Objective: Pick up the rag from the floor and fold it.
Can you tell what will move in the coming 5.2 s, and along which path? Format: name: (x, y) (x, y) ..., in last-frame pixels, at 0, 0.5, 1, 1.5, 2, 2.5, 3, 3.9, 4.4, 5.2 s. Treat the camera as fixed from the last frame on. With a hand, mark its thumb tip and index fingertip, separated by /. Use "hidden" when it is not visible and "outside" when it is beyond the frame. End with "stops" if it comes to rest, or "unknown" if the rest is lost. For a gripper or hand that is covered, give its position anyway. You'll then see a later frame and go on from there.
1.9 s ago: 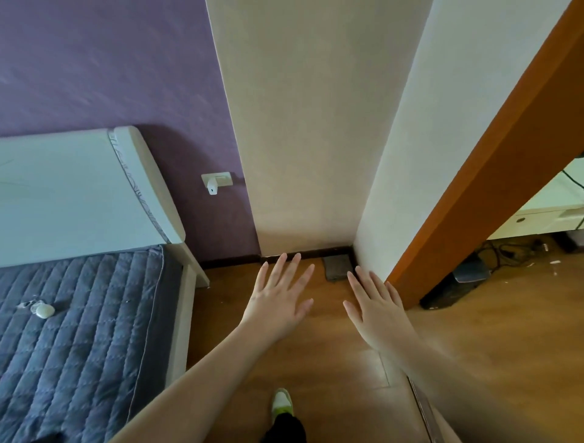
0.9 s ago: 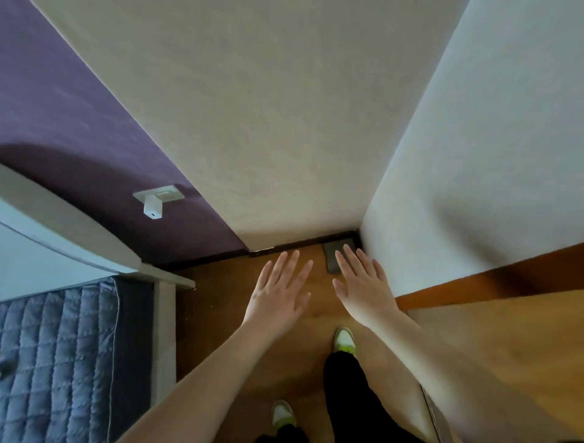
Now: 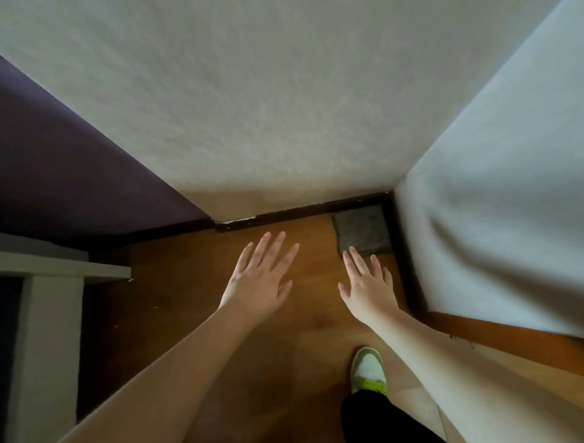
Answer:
gray cleaning rag: (361, 229) (361, 229) (361, 233) (328, 256) (297, 277) (260, 246) (247, 263) (239, 276) (238, 267) (228, 270)
left hand: (292, 276)/(294, 240) (293, 272)/(296, 248) (298, 274)/(299, 251) (306, 280)/(302, 247) (286, 278)/(284, 271) (235, 242)/(230, 230) (233, 263)/(236, 256) (215, 265)/(217, 250) (225, 274)/(218, 256) (191, 266)/(197, 262)
right hand: (335, 281)/(345, 251) (338, 268)/(337, 247) (351, 257)/(345, 247) (332, 257)/(331, 256) (309, 273)/(311, 264) (272, 233)/(287, 241) (246, 253)/(252, 256) (237, 282)/(234, 269) (240, 269)/(231, 253) (229, 277)/(229, 255)

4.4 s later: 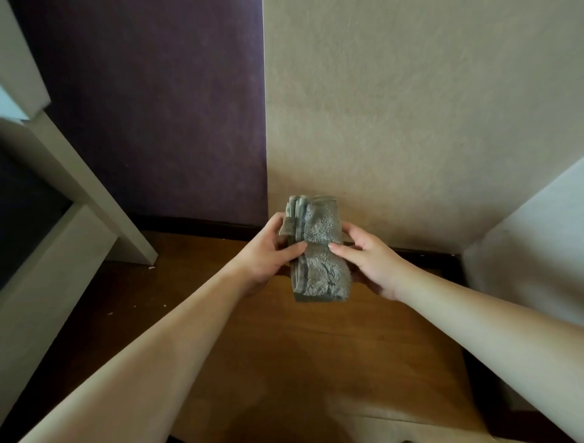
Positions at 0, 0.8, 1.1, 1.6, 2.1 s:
gray cleaning rag: (317, 248) (309, 243) (307, 248) (307, 240) (314, 247)
left hand: (305, 246)/(303, 224) (279, 218)/(288, 215) (306, 252)/(302, 229) (292, 242)/(301, 224) (317, 275)/(308, 229)
right hand: (326, 244)/(320, 224) (317, 243)/(316, 226) (316, 242)/(314, 226) (322, 223)/(303, 233) (314, 253)/(315, 239)

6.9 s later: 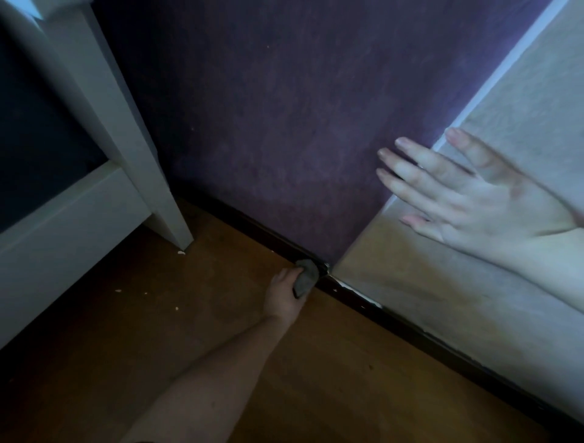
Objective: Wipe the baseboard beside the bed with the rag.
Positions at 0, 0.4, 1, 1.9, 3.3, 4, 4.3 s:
gray cleaning rag: (306, 277) (278, 268) (319, 296) (349, 305) (324, 303) (379, 332) (398, 341)
left hand: (306, 291)/(301, 269) (285, 281)/(270, 264) (332, 312)/(313, 300) (359, 321)/(344, 304) (333, 318)/(316, 306) (390, 348)/(373, 331) (407, 355)/(391, 339)

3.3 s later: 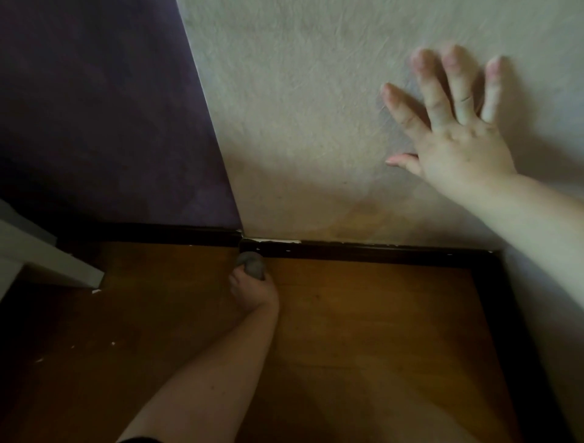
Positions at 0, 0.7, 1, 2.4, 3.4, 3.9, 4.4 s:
gray cleaning rag: (252, 265) (311, 264) (328, 263) (382, 266) (478, 271) (472, 338) (331, 262)
left hand: (266, 273)/(247, 271) (324, 272)/(306, 266) (339, 270)/(322, 264) (390, 278)/(376, 258) (483, 285)/(477, 263) (472, 353)/(473, 329) (341, 272)/(322, 258)
right hand: (392, 154)/(394, 78) (393, 153)/(393, 78) (400, 156)/(398, 83) outside outside outside outside

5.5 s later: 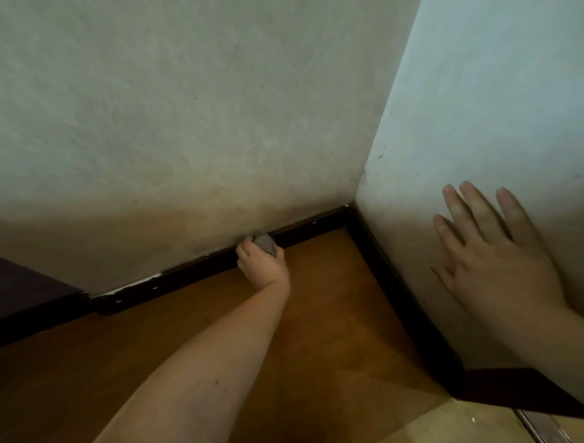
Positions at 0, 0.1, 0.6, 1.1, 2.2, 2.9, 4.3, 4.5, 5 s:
gray cleaning rag: (265, 243) (271, 241) (314, 223) (354, 211) (404, 307) hidden hidden (406, 334) (430, 397)
left hand: (272, 244)/(250, 240) (282, 243)/(260, 238) (321, 227)/(299, 223) (360, 220)/(346, 199) (415, 326)/(406, 294) unknown
right hand: (440, 259)/(453, 214) (435, 259)/(443, 206) (425, 256)/(435, 201) (431, 260)/(442, 204) (583, 366)/outside unknown

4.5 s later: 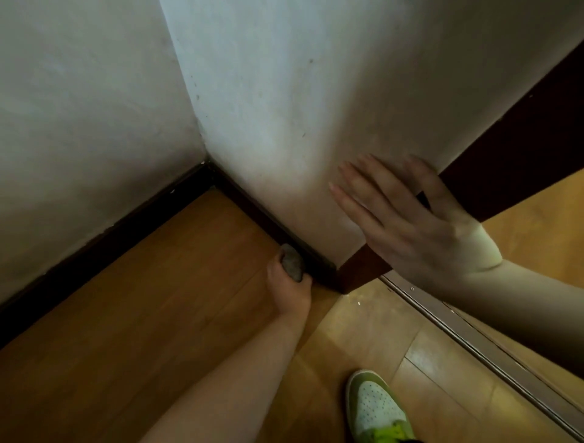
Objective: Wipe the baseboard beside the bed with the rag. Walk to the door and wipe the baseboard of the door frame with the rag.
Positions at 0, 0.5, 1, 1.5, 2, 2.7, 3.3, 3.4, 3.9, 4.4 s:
gray cleaning rag: (292, 262) (321, 304) (231, 223) (280, 250) (323, 297) (251, 328) hidden hidden hidden hidden
left hand: (310, 276)/(285, 254) (331, 319)/(316, 290) (245, 232)/(224, 216) (294, 262)/(273, 240) (328, 312)/(323, 281) (276, 352)/(256, 311) unknown
right hand: (371, 219)/(351, 171) (367, 213)/(341, 163) (359, 217)/(339, 167) (361, 215)/(342, 165) (368, 218)/(348, 173) (267, 323)/(258, 279) unknown

